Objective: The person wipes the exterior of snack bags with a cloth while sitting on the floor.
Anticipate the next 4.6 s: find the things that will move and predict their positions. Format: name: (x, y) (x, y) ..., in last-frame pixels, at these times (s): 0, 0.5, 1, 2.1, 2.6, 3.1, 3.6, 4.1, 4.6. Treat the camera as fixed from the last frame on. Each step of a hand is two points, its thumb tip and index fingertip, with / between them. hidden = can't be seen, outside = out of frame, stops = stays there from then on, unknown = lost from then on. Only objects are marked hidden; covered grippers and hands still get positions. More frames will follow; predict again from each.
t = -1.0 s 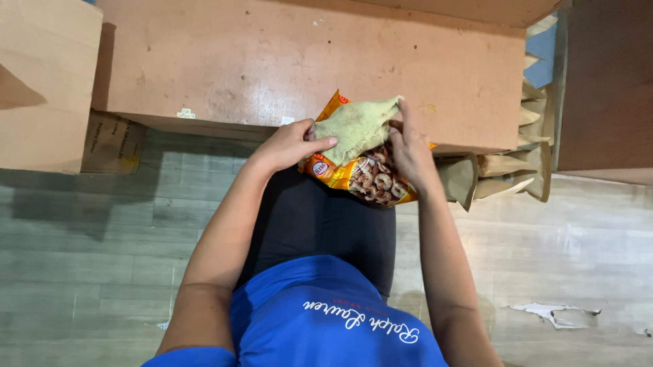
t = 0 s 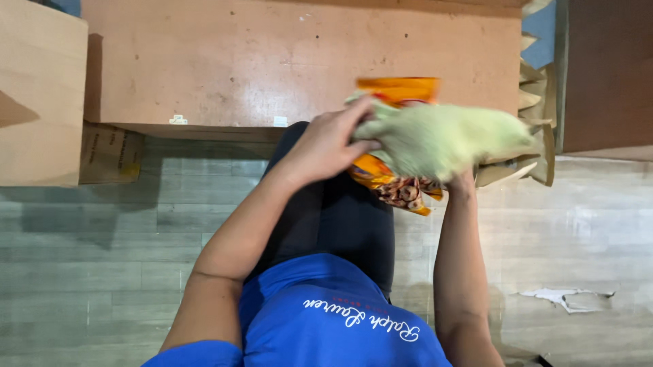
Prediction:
light green cloth: (439, 138) (455, 189) (458, 184) (458, 180) (442, 158) (421, 166) (417, 184) (467, 145) (441, 148)
bunch of orange snack bags: (396, 163) (434, 143) (437, 138) (439, 156) (429, 176) (432, 169) (431, 173) (410, 190) (408, 190)
left hand: (381, 154)/(379, 122) (425, 200)/(435, 162) (420, 181)/(432, 152) (417, 176)/(452, 138) (418, 191)/(440, 156) (437, 135)/(448, 123) (426, 130)/(443, 130) (408, 125)/(409, 143) (411, 128)/(428, 129)
right hand: (397, 147)/(398, 135) (414, 165)/(413, 144) (427, 202)/(427, 175) (465, 168)/(488, 121) (424, 182)/(431, 156) (426, 185)/(417, 171) (425, 211)/(422, 199) (511, 190)/(501, 175) (469, 183)/(428, 159)

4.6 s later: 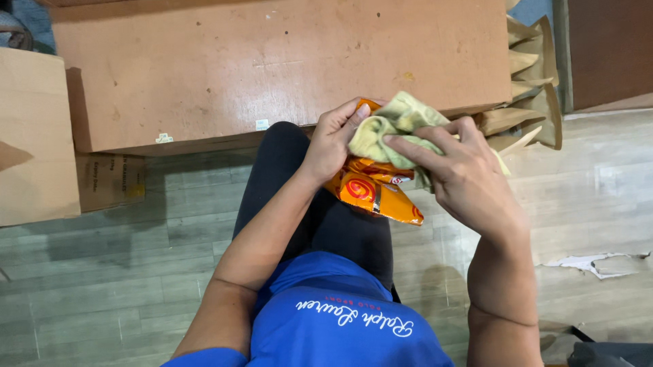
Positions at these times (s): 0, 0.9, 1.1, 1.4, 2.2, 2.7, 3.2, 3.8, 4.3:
light green cloth: (403, 131) (460, 102) (501, 88) (407, 127) (383, 109) (363, 97) (403, 116) (438, 146) (414, 138)
bunch of orange snack bags: (377, 178) (372, 173) (369, 172) (370, 182) (375, 174) (375, 171) (375, 163) (381, 159) (365, 149)
left hand: (369, 115)/(390, 112) (357, 132)/(371, 140) (355, 133)/(369, 142) (368, 133)/(379, 147) (365, 129)/(379, 140) (358, 131)/(376, 137) (350, 118)/(367, 128) (367, 152)/(383, 132) (369, 123)/(378, 112)
right hand: (439, 163)/(390, 145) (521, 116)/(488, 75) (559, 105)/(553, 48) (404, 145)/(389, 124) (391, 119)/(382, 107) (379, 118)/(373, 110) (412, 138)/(415, 124) (417, 164)/(443, 143) (431, 162)/(428, 145)

